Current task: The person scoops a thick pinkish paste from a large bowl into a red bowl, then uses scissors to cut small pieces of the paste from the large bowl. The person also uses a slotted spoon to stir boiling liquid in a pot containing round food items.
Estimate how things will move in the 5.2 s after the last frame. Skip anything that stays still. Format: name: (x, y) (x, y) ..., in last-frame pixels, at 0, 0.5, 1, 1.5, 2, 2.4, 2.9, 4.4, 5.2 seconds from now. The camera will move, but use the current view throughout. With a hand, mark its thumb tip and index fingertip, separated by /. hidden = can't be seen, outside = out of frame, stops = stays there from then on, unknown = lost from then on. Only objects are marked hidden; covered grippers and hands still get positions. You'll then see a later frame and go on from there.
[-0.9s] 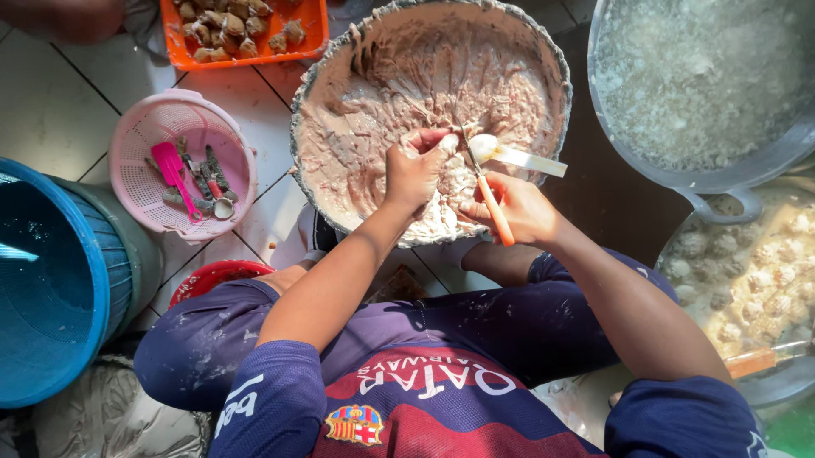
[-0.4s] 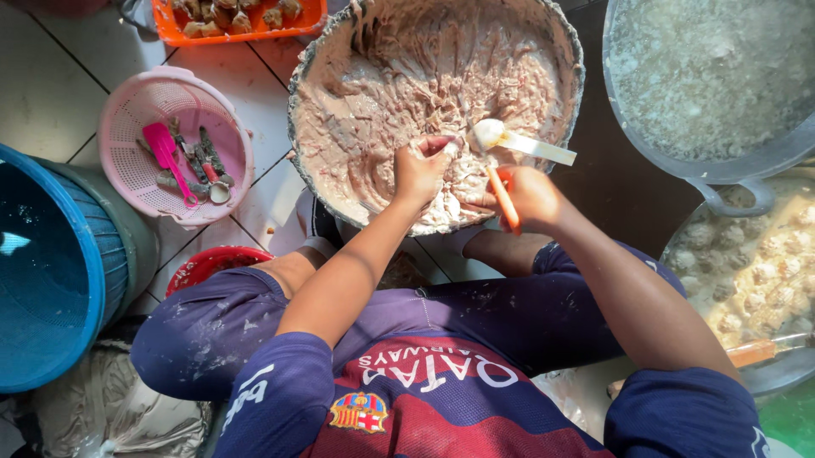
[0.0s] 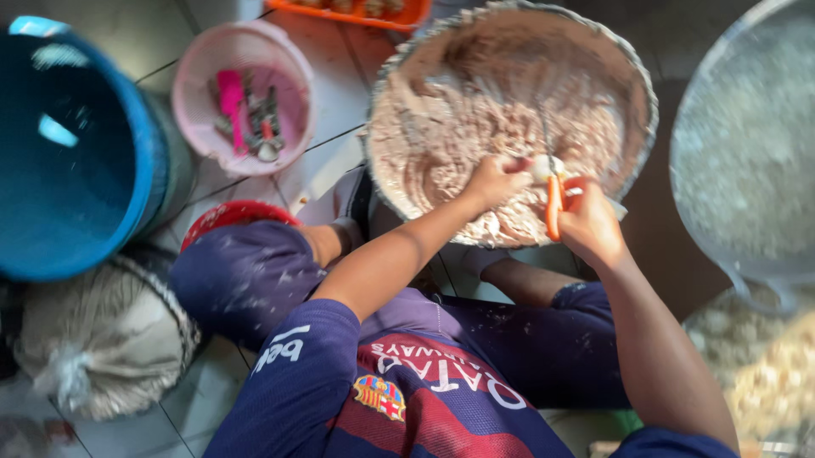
orange-handled scissors: (554, 184) (475, 119) (231, 120) (277, 164) (270, 165) (283, 169) (279, 162) (308, 131) (308, 131)
white plastic spoon: (570, 182) (570, 182) (570, 182) (570, 182) (570, 182) (570, 182) (576, 170) (759, 114) (688, 110)
left hand: (527, 169)/(534, 164) (471, 84)/(466, 83) (188, 139)/(202, 116) (255, 172)/(261, 171) (265, 174)/(271, 175) (261, 170)/(272, 171) (257, 140)/(223, 134) (591, 141)/(619, 119) (609, 124)/(606, 109)
right hand: (534, 208)/(561, 192) (430, 162)/(437, 135) (394, 164)/(385, 136) (582, 172)/(599, 139) (591, 164)/(611, 133) (551, 164)/(565, 131) (583, 185)/(584, 152) (745, 145)/(753, 134) (654, 158)/(665, 144)

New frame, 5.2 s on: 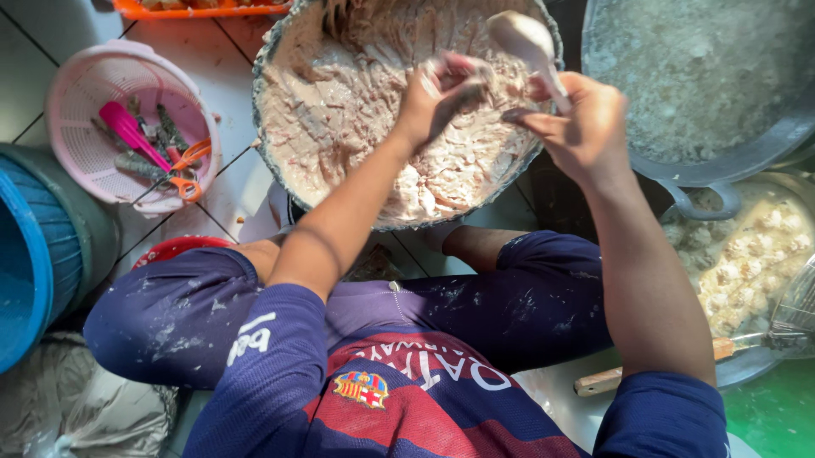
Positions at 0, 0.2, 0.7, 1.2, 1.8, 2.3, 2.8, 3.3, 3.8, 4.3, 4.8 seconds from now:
white plastic spoon: (535, 55) (550, 49) (494, 80) (459, 85) (459, 85) (459, 85) (459, 85) (459, 85) (459, 85) (459, 85) hidden
left hand: (475, 85)/(470, 69) (394, 27)/(380, 22) (398, 110)/(419, 92) (370, 178)/(373, 174) (393, 165)/(394, 169) (376, 168)/(368, 155) (384, 140)/(379, 114) (401, 123)/(400, 119) (413, 132)/(419, 125) (415, 139)/(414, 130) (411, 133)/(415, 110)
right hand: (515, 114)/(525, 95) (525, 107)/(545, 89) (521, 105)/(527, 97) (433, 112)/(438, 112) (429, 123)/(423, 121) (397, 137)/(393, 123) (436, 121)/(428, 115) (431, 116)/(430, 110) (439, 123)/(442, 114) (447, 101)/(447, 101) (424, 110)/(425, 107)

